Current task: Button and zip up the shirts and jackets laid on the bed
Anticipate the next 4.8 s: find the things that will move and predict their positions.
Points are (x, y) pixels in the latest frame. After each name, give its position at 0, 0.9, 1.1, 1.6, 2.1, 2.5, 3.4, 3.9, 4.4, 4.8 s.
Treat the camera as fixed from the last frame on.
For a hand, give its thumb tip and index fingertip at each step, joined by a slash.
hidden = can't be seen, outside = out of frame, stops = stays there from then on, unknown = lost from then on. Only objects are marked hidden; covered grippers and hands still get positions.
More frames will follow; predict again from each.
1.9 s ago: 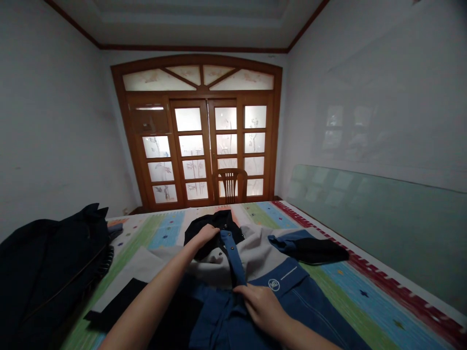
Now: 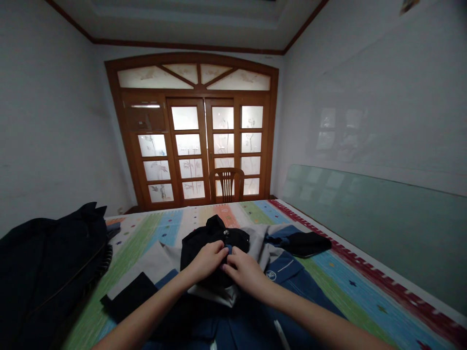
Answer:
blue, grey and black hooded jacket: (230, 306) (234, 312) (236, 311) (234, 302) (233, 297) (230, 299) (233, 302) (232, 299) (233, 300) (233, 295)
left hand: (227, 248)/(222, 257) (229, 243)/(223, 253) (229, 240)/(224, 250) (224, 223)/(217, 233) (220, 208)/(214, 216) (216, 224)/(212, 230) (230, 249)/(231, 250) (227, 251)/(222, 262) (234, 243)/(225, 253) (228, 225)/(217, 230)
right hand: (224, 266)/(226, 273) (225, 265)/(233, 276) (229, 272)/(237, 285) (232, 276)/(236, 289) (226, 258)/(228, 270) (224, 253)/(227, 264) (245, 257)/(244, 257) (251, 249)/(249, 249) (226, 256)/(229, 267) (223, 250)/(226, 260)

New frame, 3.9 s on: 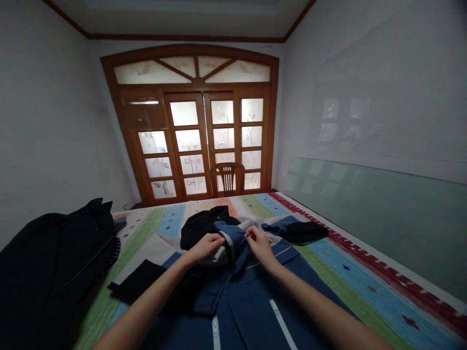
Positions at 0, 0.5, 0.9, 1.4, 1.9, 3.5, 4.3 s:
left hand: (227, 240)/(222, 250) (233, 232)/(225, 242) (227, 216)/(217, 221) (222, 211)/(211, 216) (213, 208)/(208, 214) (235, 290)/(231, 304) (241, 283)/(238, 301)
right hand: (250, 238)/(247, 238) (226, 245)/(229, 254) (223, 239)/(226, 248) (230, 267)/(234, 278) (237, 299)/(243, 311) (237, 311)/(246, 326) (237, 324)/(247, 344)

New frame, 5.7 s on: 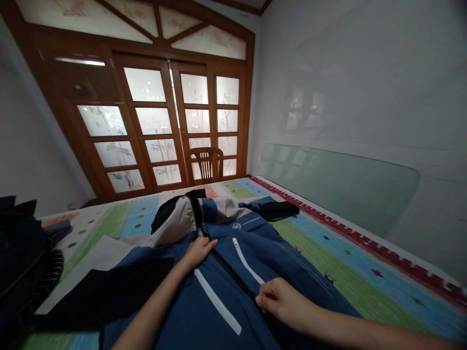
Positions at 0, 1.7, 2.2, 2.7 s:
blue, grey and black hooded jacket: (223, 264) (224, 270) (222, 276) (230, 273)
left hand: (216, 240)/(206, 250) (218, 242)/(206, 252) (210, 246)/(201, 260) (261, 333)/(257, 334)

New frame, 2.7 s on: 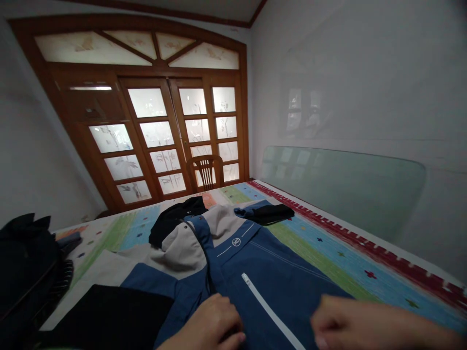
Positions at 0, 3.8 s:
blue, grey and black hooded jacket: (215, 277) outside
left hand: (242, 335)/(239, 336) (142, 235)/(133, 233)

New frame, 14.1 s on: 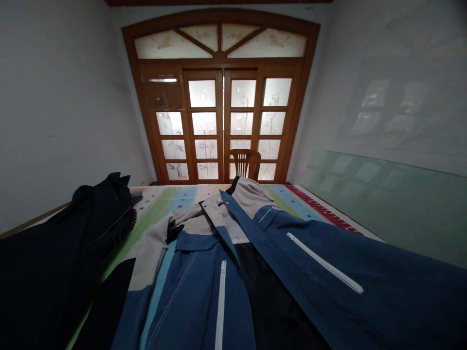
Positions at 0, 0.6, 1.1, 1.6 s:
blue, grey and black hooded jacket: hidden hidden (246, 260) (227, 250)

